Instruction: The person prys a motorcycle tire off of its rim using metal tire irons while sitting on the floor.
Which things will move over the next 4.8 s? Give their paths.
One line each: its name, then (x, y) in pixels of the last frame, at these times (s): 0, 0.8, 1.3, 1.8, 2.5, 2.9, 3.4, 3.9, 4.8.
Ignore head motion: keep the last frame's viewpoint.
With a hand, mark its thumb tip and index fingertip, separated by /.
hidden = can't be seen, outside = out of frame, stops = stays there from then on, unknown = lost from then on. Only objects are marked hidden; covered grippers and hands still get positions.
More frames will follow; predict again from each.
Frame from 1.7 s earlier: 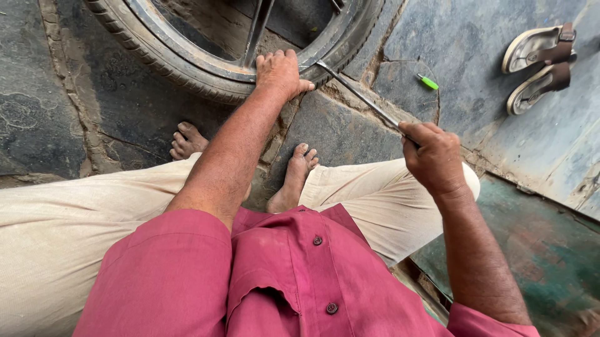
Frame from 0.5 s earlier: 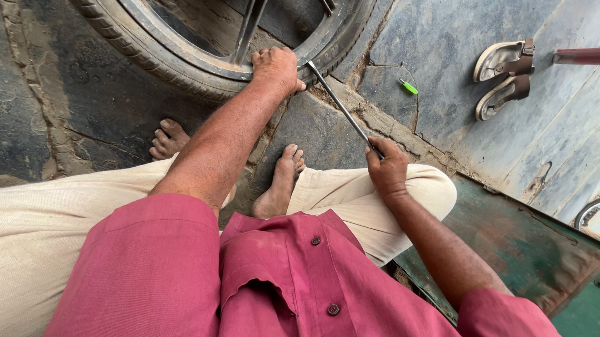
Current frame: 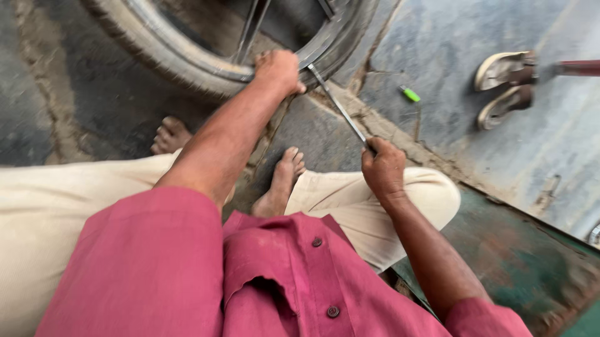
motorcycle wheel with tire: (239, 23) (254, 2) outside outside outside outside outside outside outside
tire iron with loop handle: (342, 110) (345, 106) (338, 101) (323, 43) outside (390, 67) (377, 91) (356, 105) (328, 104)
left hand: (302, 89)/(283, 63) (308, 92)/(289, 56) (309, 94)/(286, 44) (298, 107)/(288, 40) (301, 106)/(288, 42) (249, 111)/(232, 36) (276, 109)/(262, 43) (287, 100)/(270, 47) (295, 99)/(276, 51)
right hand: (363, 148)/(366, 143) (376, 128)/(376, 121) (356, 109)/(362, 104) unknown

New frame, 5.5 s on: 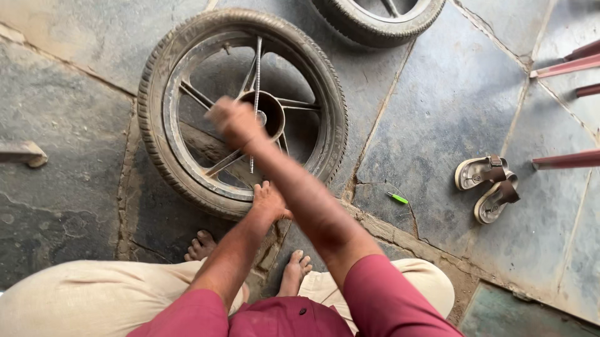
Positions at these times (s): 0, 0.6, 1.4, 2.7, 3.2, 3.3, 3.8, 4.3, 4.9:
motorcycle wheel with tire: (253, 114) (245, 111) (248, 131) (256, 156) (250, 143) (253, 139) (259, 122) (251, 119) (243, 106)
tire iron with loop handle: (320, 182) (322, 156) (323, 176) (318, 196) (270, 154) (261, 146) (218, 108) (278, 176) (293, 133)
left hand: (296, 223)/(283, 180) (288, 210)/(267, 171) (291, 206)/(270, 169) (293, 207)/(274, 168) (288, 218)/(273, 171) (289, 218)/(273, 171) (233, 215)/(226, 181) (250, 216)/(238, 175) (270, 205)/(247, 184)
right hand: (220, 120)/(213, 119) (320, 134)/(313, 134) (363, 146)/(352, 147) (335, 190)/(338, 189) unknown

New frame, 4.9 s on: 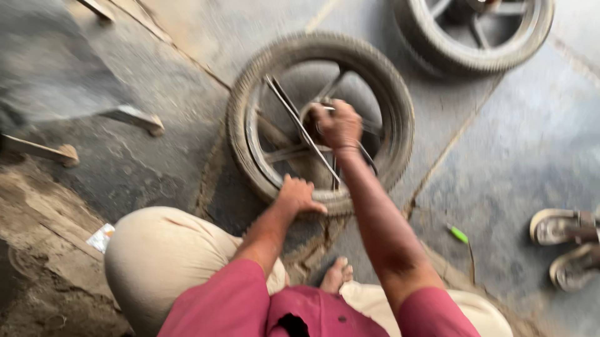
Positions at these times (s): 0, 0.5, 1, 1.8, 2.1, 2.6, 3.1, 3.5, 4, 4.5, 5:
motorcycle wheel with tire: (321, 122) (319, 135) (320, 135) (320, 145) (322, 147) (323, 148) (320, 139) (314, 129) (326, 125) (318, 125) (317, 126)
tire iron with loop handle: (361, 150) (302, 182) (382, 193) (359, 245) (359, 244) (344, 224) (328, 203) (315, 186) (333, 183) (402, 189) (383, 208)
left hand: (325, 214)/(308, 191) (321, 210)/(302, 198) (330, 205)/(307, 200) (332, 208)/(310, 203) (335, 209)/(309, 206) (334, 210)/(311, 206) (333, 208)/(312, 202) (334, 192)/(322, 193) (338, 201)/(324, 184) (340, 218)/(336, 186) (342, 213)/(334, 183)
right hand: (314, 108)/(326, 112) (292, 187)/(295, 178) (431, 174)/(420, 173) (371, 272)/(373, 264) (368, 269)/(373, 260) unknown

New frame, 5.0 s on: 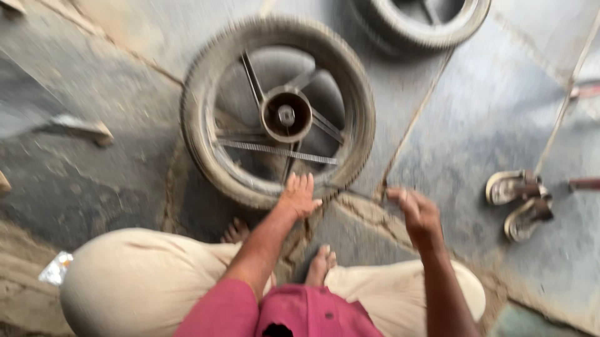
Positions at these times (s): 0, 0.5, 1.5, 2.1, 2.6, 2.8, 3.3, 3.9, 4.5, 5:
tire iron with loop handle: (364, 196) (364, 216) (326, 172) (248, 172) (359, 170) (354, 177) (391, 202) (385, 214) stops
left hand: (322, 202)/(310, 172) (327, 199)/(315, 171) (324, 216)/(311, 168) (310, 199)/(307, 169) (296, 212)/(286, 167) (290, 195)/(290, 167) (293, 196)/(294, 171) (294, 199)/(295, 170) (289, 201)/(290, 174) (286, 203)/(290, 187)
right hand: (405, 195)/(394, 195) (386, 246)/(389, 238) (296, 108)/(302, 112) (261, 175)/(255, 172) (375, 163)/(376, 157) (373, 173)/(376, 166) (385, 183)/(383, 181) (329, 187)/(323, 167) (304, 199)/(301, 171) (305, 200)/(299, 174)

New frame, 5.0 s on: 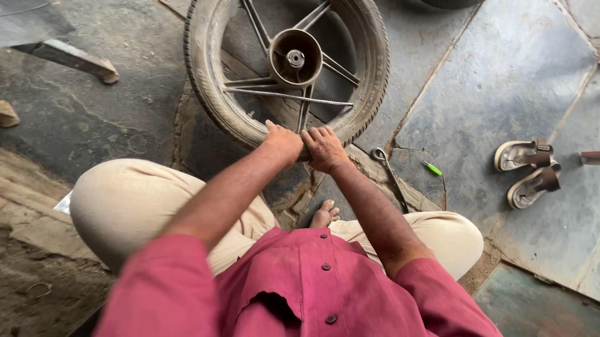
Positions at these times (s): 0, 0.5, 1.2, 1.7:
motorcycle wheel with tire: (293, 59) (292, 46) (298, 49) (280, 80)
straight ribbed tire iron: (289, 95) (290, 86) (315, 103) (396, 160)
left hand: (289, 162)/(293, 146) (261, 136)/(259, 119) (243, 152)/(241, 133) (256, 144)/(251, 125)
right hand: (309, 160)/(303, 132) (288, 105)/(284, 89) (302, 99)/(301, 96) (391, 148)/(394, 144)

